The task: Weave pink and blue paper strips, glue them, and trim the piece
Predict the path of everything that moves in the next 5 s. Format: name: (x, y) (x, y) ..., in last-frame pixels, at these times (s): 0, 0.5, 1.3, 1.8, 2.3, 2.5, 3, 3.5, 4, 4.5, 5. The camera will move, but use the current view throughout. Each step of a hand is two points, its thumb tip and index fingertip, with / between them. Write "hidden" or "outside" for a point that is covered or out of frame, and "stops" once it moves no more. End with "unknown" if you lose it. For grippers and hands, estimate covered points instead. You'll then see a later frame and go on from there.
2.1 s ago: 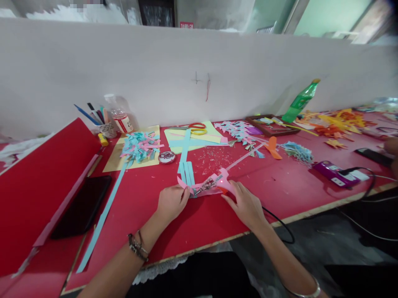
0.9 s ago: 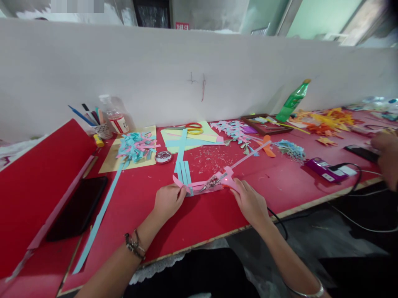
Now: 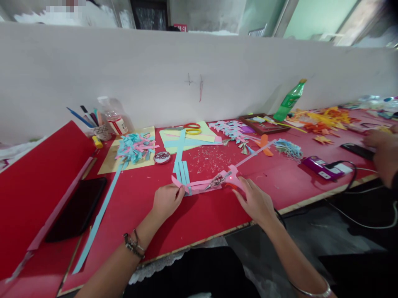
pink hot glue gun: (229, 179) (238, 176) (247, 175) (234, 160) stops
left hand: (182, 186)/(177, 198) (182, 186)/(176, 197) (182, 186)/(177, 197) (183, 186)/(178, 197) (184, 190)/(186, 193) stops
right hand: (236, 189)/(237, 177) (245, 187)/(246, 176) (256, 187)/(256, 175) (236, 169)/(239, 162) (197, 178)/(195, 170) (212, 176)/(209, 176) (219, 184)/(213, 180) (219, 186)/(214, 183) (194, 206)/(191, 193) (199, 203)/(198, 191) (211, 199)/(210, 190)

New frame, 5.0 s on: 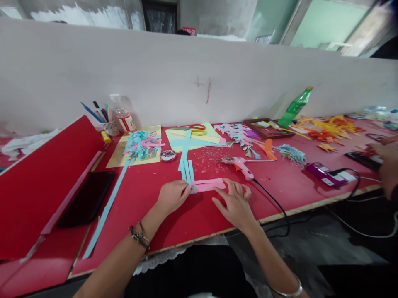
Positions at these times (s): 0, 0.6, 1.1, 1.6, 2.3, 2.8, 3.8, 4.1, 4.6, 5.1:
pink hot glue gun: (238, 163) (238, 163) (238, 163) (238, 163) (238, 163) (238, 163) (238, 163) (238, 163) (237, 163) (233, 149)
left hand: (190, 185)/(189, 192) (191, 187)/(190, 192) (186, 191)/(187, 180) (183, 195)/(184, 187) (187, 188)/(191, 189) (186, 189)/(189, 189) (187, 183)/(184, 187) (186, 182)/(186, 183) stops
right hand: (215, 197)/(214, 189) (219, 194)/(216, 182) (202, 195)/(198, 173) (195, 196)/(189, 173) (198, 186)/(195, 183) (195, 187)/(192, 185) (201, 170)/(195, 164) (218, 155)/(213, 155) (241, 163)/(246, 165) (238, 153)/(237, 149)

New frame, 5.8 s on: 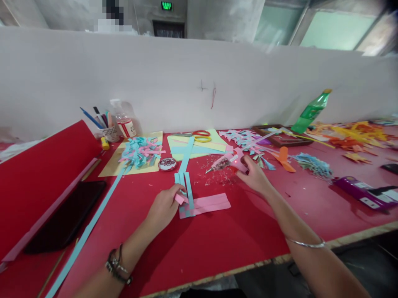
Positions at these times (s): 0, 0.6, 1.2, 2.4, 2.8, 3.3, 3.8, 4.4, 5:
pink hot glue gun: (231, 161) (216, 177) (213, 178) (213, 177) (215, 177) (219, 176) (224, 175) (230, 173) (236, 173)
left hand: (176, 197)/(187, 194) (179, 188)/(185, 193) stops
right hand: (238, 171)/(237, 164) (218, 191)/(219, 175) (216, 192)/(216, 176) (221, 187)/(219, 181) (225, 185)/(222, 181) (230, 184)/(225, 177) (234, 182)/(228, 171) (241, 180)/(234, 172) (248, 179)/(241, 174)

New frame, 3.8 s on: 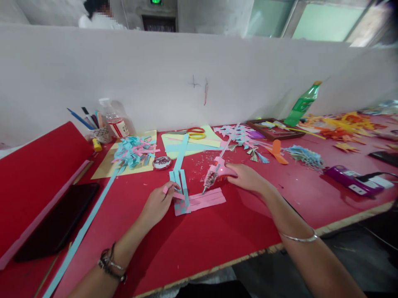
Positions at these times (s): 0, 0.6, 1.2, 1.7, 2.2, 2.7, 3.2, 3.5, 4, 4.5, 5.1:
pink hot glue gun: (218, 171) (224, 169) (230, 168) (234, 166) (238, 150) (227, 159) stops
left hand: (174, 187)/(180, 192) (175, 186)/(181, 191) (175, 186)/(180, 191) (175, 186)/(180, 191) (175, 186)/(181, 191) (183, 196)/(182, 193) (180, 198)/(185, 198) stops
right hand: (228, 177)/(222, 167) (235, 175)/(228, 167) (241, 173)/(235, 169) (244, 173)/(239, 169) (234, 162)/(237, 157) (220, 165)/(215, 162) (208, 194)/(204, 186) (202, 198)/(201, 192) (203, 195)/(205, 194) (207, 187)/(209, 188) (216, 186)/(221, 187)

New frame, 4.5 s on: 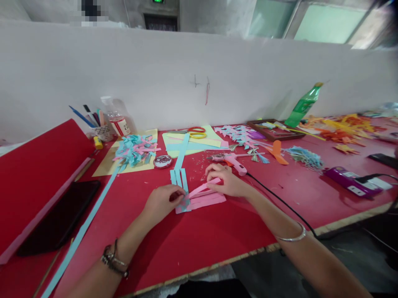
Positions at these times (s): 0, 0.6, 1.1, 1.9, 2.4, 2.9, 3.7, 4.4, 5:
right hand: (207, 186)/(210, 187) (216, 185)/(221, 187) (217, 185)/(224, 187) (218, 184)/(224, 186) (209, 185)/(206, 186) (201, 202)/(192, 200) (209, 195)/(202, 195) (212, 198)/(204, 196) (202, 209)/(191, 191)

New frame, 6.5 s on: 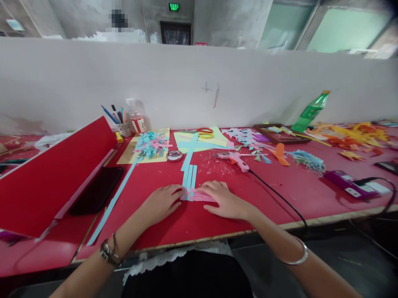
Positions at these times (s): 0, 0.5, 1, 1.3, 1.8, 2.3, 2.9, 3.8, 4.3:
woven pink and blue paper strips: (191, 193) (185, 203) (180, 209) (187, 200) (186, 193) stops
left hand: (181, 201)/(187, 195) (176, 211)/(180, 198) (176, 223)/(178, 208) (184, 220)/(181, 199) (176, 177)/(181, 174) (180, 187)/(183, 180) (180, 188)/(185, 181) (180, 189)/(187, 173) (180, 189)/(180, 190)
right hand: (205, 206)/(196, 191) (199, 215)/(194, 197) (185, 239)/(183, 210) (206, 195)/(201, 184) (201, 171)/(197, 169) (197, 172)/(193, 165) (201, 164)/(193, 162) (190, 166)/(189, 168) (207, 152)/(207, 155)

